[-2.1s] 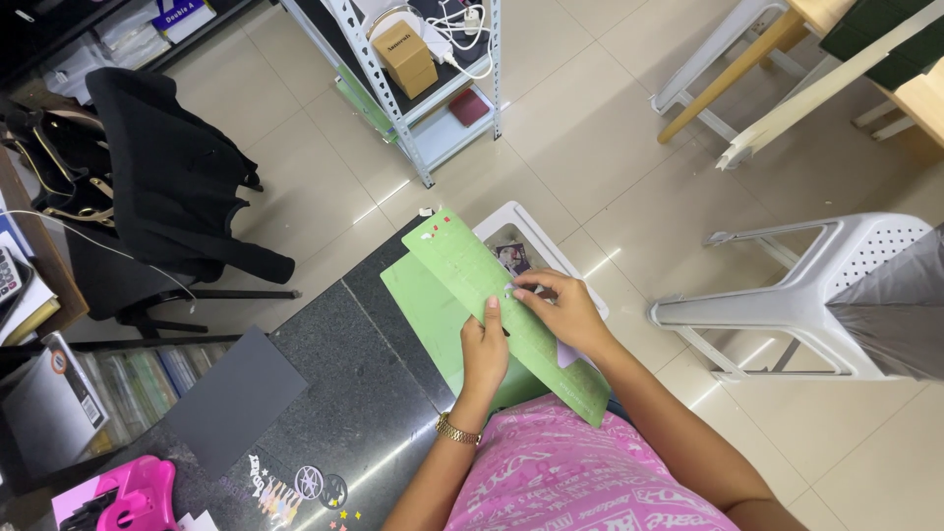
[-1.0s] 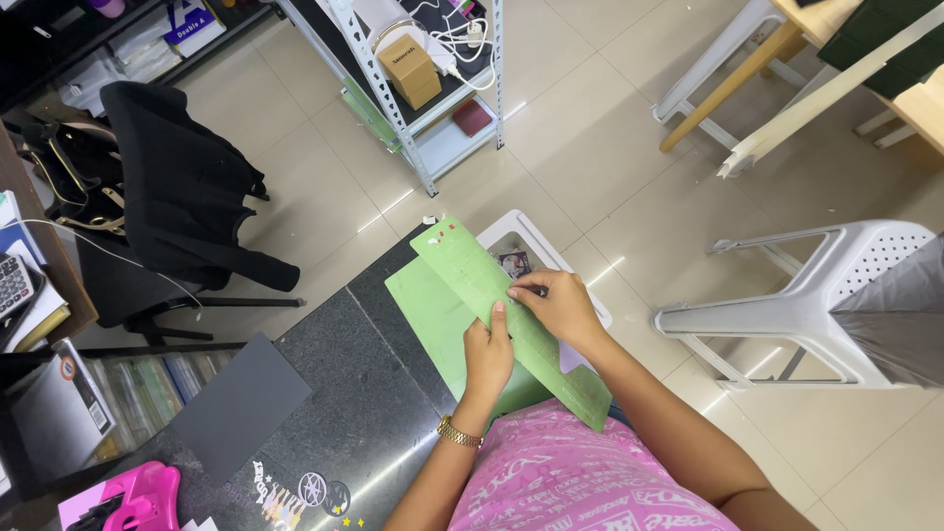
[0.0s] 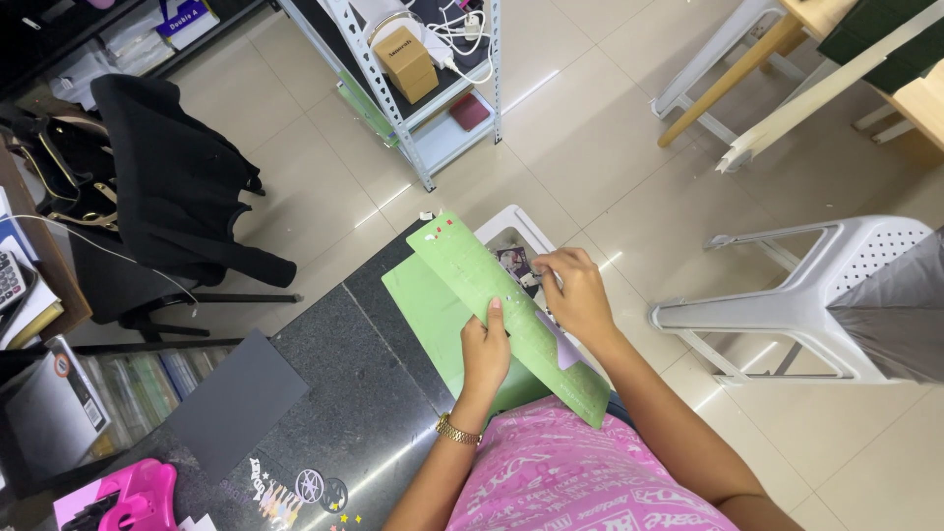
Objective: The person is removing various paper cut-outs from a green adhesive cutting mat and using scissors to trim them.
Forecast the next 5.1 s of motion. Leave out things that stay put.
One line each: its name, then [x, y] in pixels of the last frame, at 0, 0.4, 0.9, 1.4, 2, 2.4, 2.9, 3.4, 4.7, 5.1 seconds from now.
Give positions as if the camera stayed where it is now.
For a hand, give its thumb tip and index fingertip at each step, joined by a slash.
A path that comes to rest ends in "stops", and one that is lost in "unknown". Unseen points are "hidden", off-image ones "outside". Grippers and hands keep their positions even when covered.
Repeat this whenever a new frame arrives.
green cutting mat: [496, 317] [495, 315] [495, 315] [496, 317] [497, 317] [498, 318] [497, 319] [497, 320] [480, 329] [474, 328]
solid lilac paper star: [568, 353] [565, 359] [565, 359] [566, 356] [569, 355] [568, 353] [567, 351] [567, 352] [533, 362] [527, 361]
left hand: [489, 310]/[504, 319] [490, 309]/[504, 315] [488, 307]/[503, 314] [488, 307]/[503, 316] [489, 310]/[507, 326] [491, 313]/[509, 330] [488, 318]/[506, 333] [487, 318]/[506, 331] [439, 325]/[438, 324] [436, 323]/[437, 323]
right hand: [547, 269]/[534, 267] [528, 286]/[510, 280] [513, 302]/[505, 284] [515, 304]/[512, 288] [542, 285]/[529, 277] [527, 292]/[521, 285] [532, 289]/[527, 281] [537, 290]/[524, 279] [530, 301]/[529, 279] [525, 299]/[516, 274]

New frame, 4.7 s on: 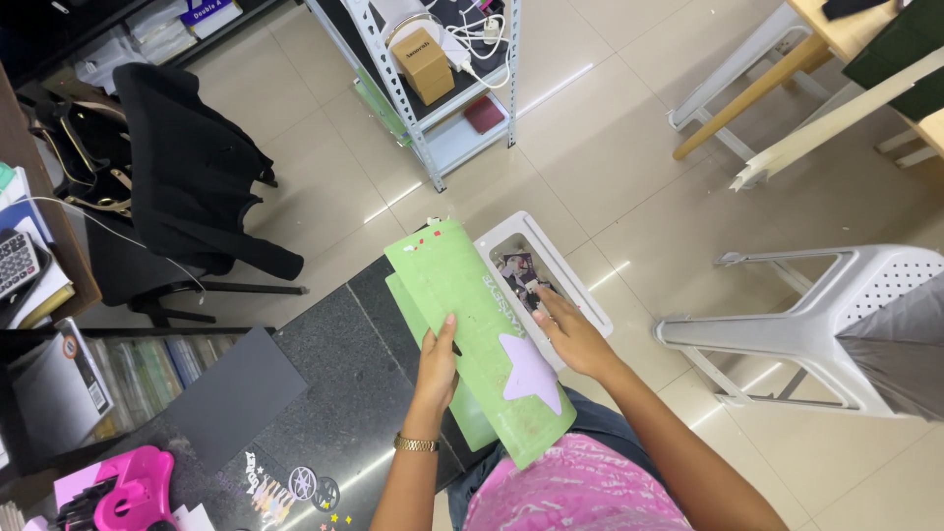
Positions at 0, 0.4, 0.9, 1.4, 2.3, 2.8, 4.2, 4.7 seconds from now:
green cutting mat: [479, 336] [473, 335] [467, 334] [453, 346] [448, 346] [449, 345] [469, 339] [457, 343]
solid lilac paper star: [531, 372] [525, 370] [519, 373] [505, 388] [499, 393] [503, 388] [511, 385] [537, 367]
lilac paper star outline: [531, 372] [525, 370] [519, 373] [505, 388] [500, 392] [503, 388] [521, 384] [508, 388]
lilac name lettering cut-out: [499, 301] [492, 300] [485, 290] [477, 305] [481, 315] [483, 313] [498, 311] [486, 317]
left hand: [439, 329]/[439, 327] [436, 327]/[437, 326] [431, 326]/[434, 326] [421, 330]/[430, 329] [467, 377]/[464, 339] [470, 373]/[468, 339] [475, 366]/[472, 346] [466, 369]/[464, 345]
right hand: [530, 313]/[530, 290] [526, 310]/[518, 284] [491, 313]/[486, 305] [495, 324]/[491, 325] [496, 356]/[493, 346] [493, 358]/[488, 342] [522, 365]/[524, 339] [547, 358]/[546, 339]

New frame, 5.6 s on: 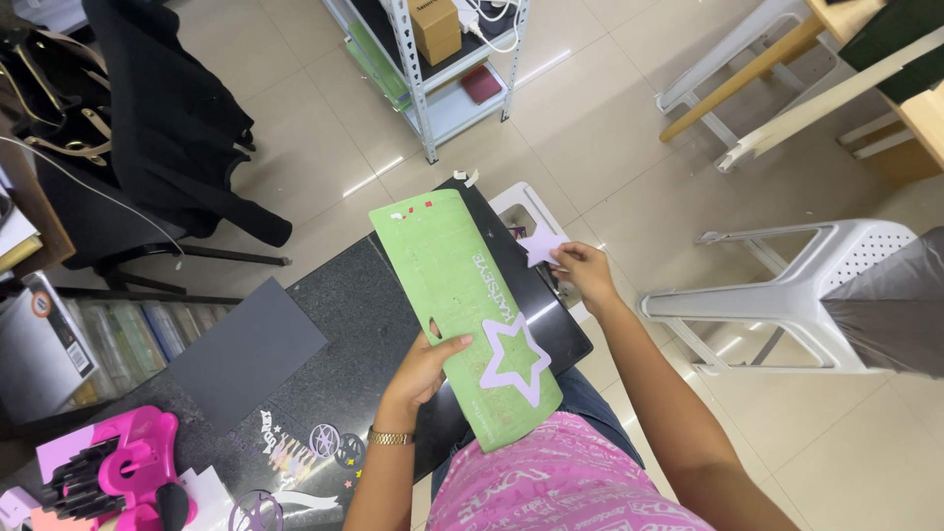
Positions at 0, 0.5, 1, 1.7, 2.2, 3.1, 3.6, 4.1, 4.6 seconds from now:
green cutting mat: [465, 310] [448, 325] [452, 314] [468, 308] [467, 308] [503, 293] [506, 288] [486, 298] [480, 297]
solid lilac paper star: [541, 245] [480, 215] stops
lilac paper star outline: [515, 358] [497, 369] [502, 359] [526, 350] [536, 352] [347, 406] [344, 378] stops
lilac name lettering cut-out: [493, 286] [474, 296] [479, 288] [500, 283] [499, 282] hidden hidden [506, 265] [505, 264]
left hand: [469, 339]/[459, 310] [453, 345]/[442, 318] [460, 332]/[455, 310] [480, 333]/[474, 306] [476, 333]/[469, 308] [491, 297]/[487, 278] [511, 299]/[511, 282] [496, 308]/[496, 292] [489, 308]/[486, 292]
right hand: [551, 251]/[553, 247] [493, 215]/[494, 214] [496, 273]/[495, 257] [531, 326]/[535, 334] [549, 334]/[560, 342] [356, 397]/[349, 391] [359, 336]/[345, 320] [522, 280]/[521, 259] [516, 304]/[523, 286]

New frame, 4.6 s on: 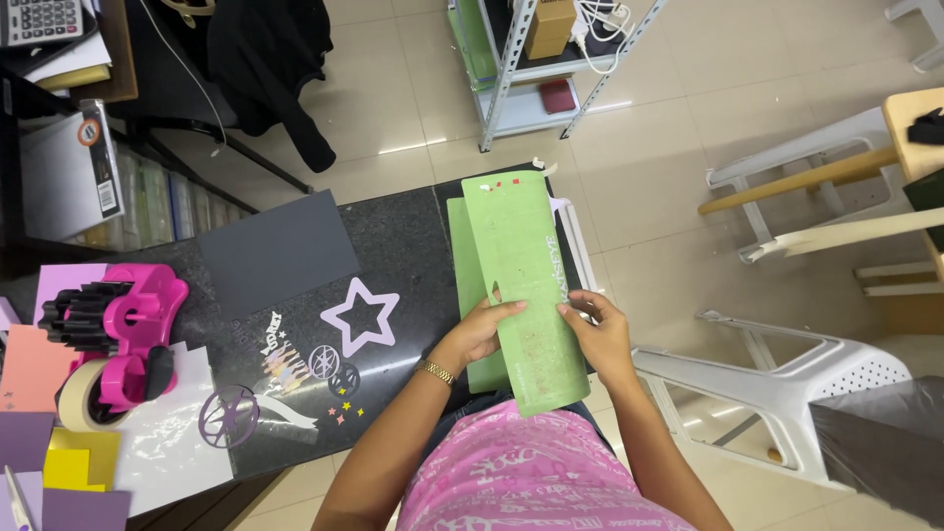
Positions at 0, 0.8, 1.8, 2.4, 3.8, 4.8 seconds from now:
right hand: [560, 307]/[570, 293] [566, 309]/[573, 299] [575, 304]/[573, 306] [572, 302]/[574, 297] [579, 303]/[576, 294] [578, 296]/[575, 286]

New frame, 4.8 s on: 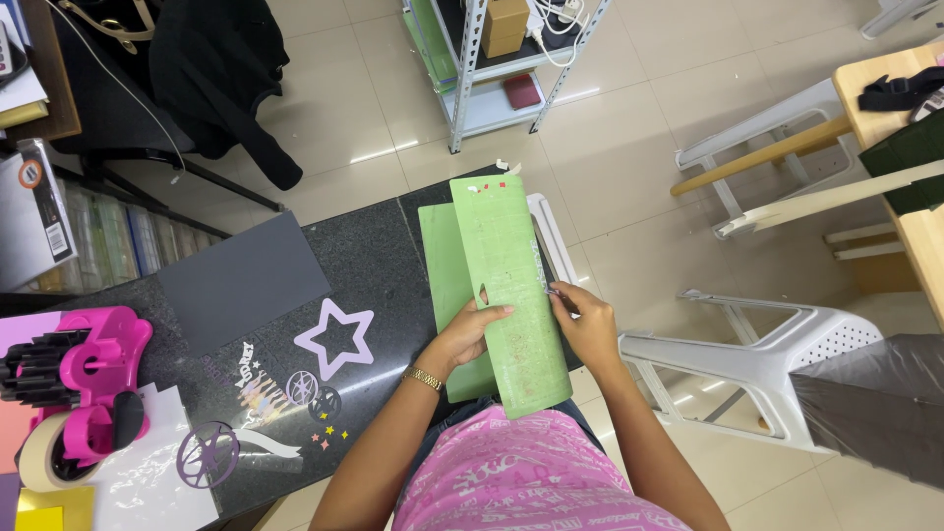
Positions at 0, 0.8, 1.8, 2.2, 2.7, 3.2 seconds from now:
right hand: [556, 296]/[552, 286] [554, 292]/[550, 285] [555, 284]/[550, 277] [557, 281]/[553, 275] [558, 277]/[560, 268] [550, 281]/[555, 259]

